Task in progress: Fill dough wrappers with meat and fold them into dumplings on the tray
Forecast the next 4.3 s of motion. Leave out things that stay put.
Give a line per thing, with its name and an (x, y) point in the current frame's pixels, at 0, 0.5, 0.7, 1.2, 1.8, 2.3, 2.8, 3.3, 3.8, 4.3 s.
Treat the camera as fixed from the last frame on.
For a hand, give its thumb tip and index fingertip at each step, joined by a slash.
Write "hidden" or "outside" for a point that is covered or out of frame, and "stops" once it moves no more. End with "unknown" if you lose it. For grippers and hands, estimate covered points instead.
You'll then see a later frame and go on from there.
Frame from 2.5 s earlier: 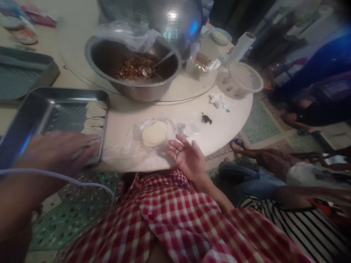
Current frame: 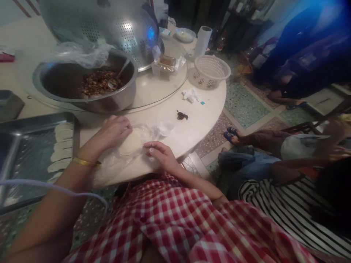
round dough wrapper: hidden (131, 142) (131, 138) (126, 137) (119, 139) (142, 174) (155, 174) (159, 172) stops
left hand: (131, 128)/(129, 130) (125, 134)/(124, 137) (123, 138)/(122, 140) (117, 140)/(125, 134) (113, 144)/(117, 145) (120, 138)/(125, 136) (135, 153)/(136, 142) (143, 147)/(145, 143) (110, 149)/(112, 143) unknown
right hand: (146, 149)/(145, 146) (142, 142)/(140, 139) (137, 139)/(132, 136) (126, 140)/(126, 142) (123, 144)/(122, 147) (135, 176)/(137, 176) (148, 172)/(150, 171) (154, 170)/(156, 168) stops

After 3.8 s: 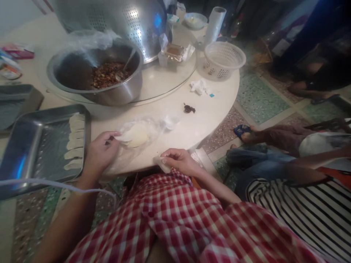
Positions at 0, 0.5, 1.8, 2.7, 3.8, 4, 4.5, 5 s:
round dough wrapper: (163, 164) (163, 164) (163, 162) (132, 136) (105, 114) (104, 115) (99, 115) (97, 114)
metal spoon: (127, 64) (127, 64) (127, 64) (127, 64) (124, 67) (122, 68) (92, 58) (94, 64)
second dough wrapper: (126, 136) hidden (139, 133) hidden hidden hidden hidden hidden
right hand: (159, 161)/(161, 161) (160, 161)/(161, 161) (160, 159)/(161, 160) (120, 123)/(121, 127) (135, 55)/(134, 58) (127, 53)/(129, 57) (85, 49)/(96, 60) (90, 57)/(99, 68)

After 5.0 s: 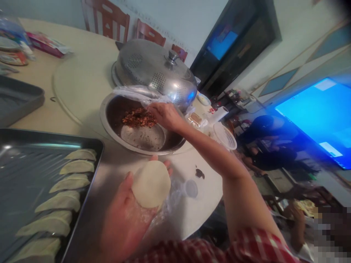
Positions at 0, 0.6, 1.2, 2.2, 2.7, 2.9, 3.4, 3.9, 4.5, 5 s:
round dough wrapper: (151, 184) (152, 184) (152, 184) (152, 184) (148, 181) (150, 180) (156, 179) (157, 179) (155, 178) (155, 177)
metal spoon: (145, 112) (142, 115) (139, 108) (133, 119) (157, 121) (167, 122) (187, 179) (186, 180) (190, 176) (185, 176)
left hand: (135, 171)/(154, 159) (136, 171)/(154, 159) (136, 171)/(155, 158) (136, 171)/(154, 160) (134, 169)/(152, 159) (134, 167)/(157, 160) (138, 164)/(162, 161) (140, 163)/(162, 161) (137, 164)/(158, 157) (135, 165)/(158, 158)
right hand: (149, 108)/(148, 117) (147, 107)/(146, 116) (142, 100)/(139, 106) (139, 113)/(141, 121) unknown

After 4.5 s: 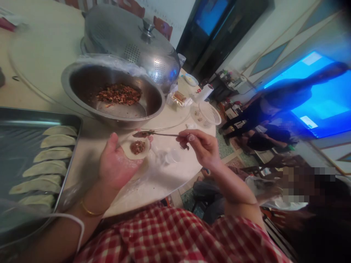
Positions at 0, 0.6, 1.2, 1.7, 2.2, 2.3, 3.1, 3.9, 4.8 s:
round dough wrapper: (136, 147) (135, 146) (136, 146) (135, 146) (149, 156) (152, 163) (155, 166) (151, 163) (156, 172)
metal spoon: (159, 134) (156, 135) (141, 89) (147, 90) stops
left hand: (116, 135)/(138, 129) (113, 136)/(137, 130) (119, 138)/(138, 131) (118, 137)/(138, 133) (134, 141)/(152, 141) (138, 148)/(156, 147) (140, 152)/(158, 149) (133, 150)/(153, 146) (144, 153)/(166, 150)
right hand: (187, 137)/(177, 136) (182, 133)/(173, 134) (146, 79)/(144, 88) unknown

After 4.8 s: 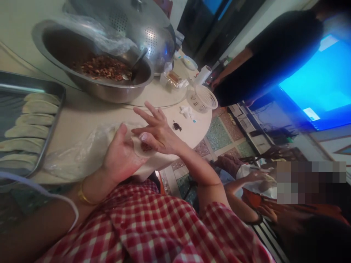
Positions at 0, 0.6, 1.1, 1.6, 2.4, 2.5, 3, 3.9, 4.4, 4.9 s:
round dough wrapper: (140, 143) (135, 138) (131, 131) (138, 138) (130, 134) (129, 134) (131, 134) (134, 138) (137, 140) (137, 140)
left hand: (128, 123)/(152, 123) (121, 123)/(147, 123) (101, 115)/(133, 114) (116, 121)/(140, 122) (110, 119)/(139, 118) (108, 119)/(138, 117) (101, 116)/(134, 116) (111, 118)/(140, 122) (118, 121)/(142, 124) (118, 118)/(142, 123)
right hand: (132, 140)/(130, 134) (125, 154)/(127, 134) (139, 162)/(140, 140) (162, 132)/(162, 132) (122, 170)/(119, 143) (122, 171)/(119, 143) (132, 172)/(129, 147) (150, 153)/(144, 140) (151, 149)/(144, 147) (150, 145)/(146, 143)

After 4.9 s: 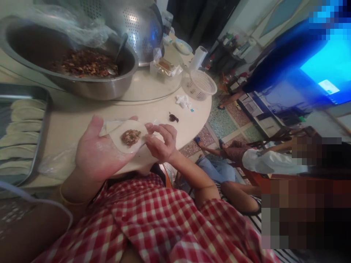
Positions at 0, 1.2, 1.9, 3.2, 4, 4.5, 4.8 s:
round dough wrapper: (129, 137) (134, 150) (135, 152) (129, 147) (126, 148) (124, 146) (122, 149)
left hand: (103, 115)/(132, 118) (132, 139)/(144, 134) (141, 146)/(149, 144) (123, 148)/(123, 149) (123, 147)/(122, 148) (116, 149)/(117, 153) (116, 148)/(117, 153)
right hand: (145, 139)/(141, 138) (133, 156)/(136, 154) (137, 148)/(139, 144) (133, 143)/(130, 143) (125, 149)/(122, 151) (129, 143)/(126, 143) (123, 149)/(118, 148)

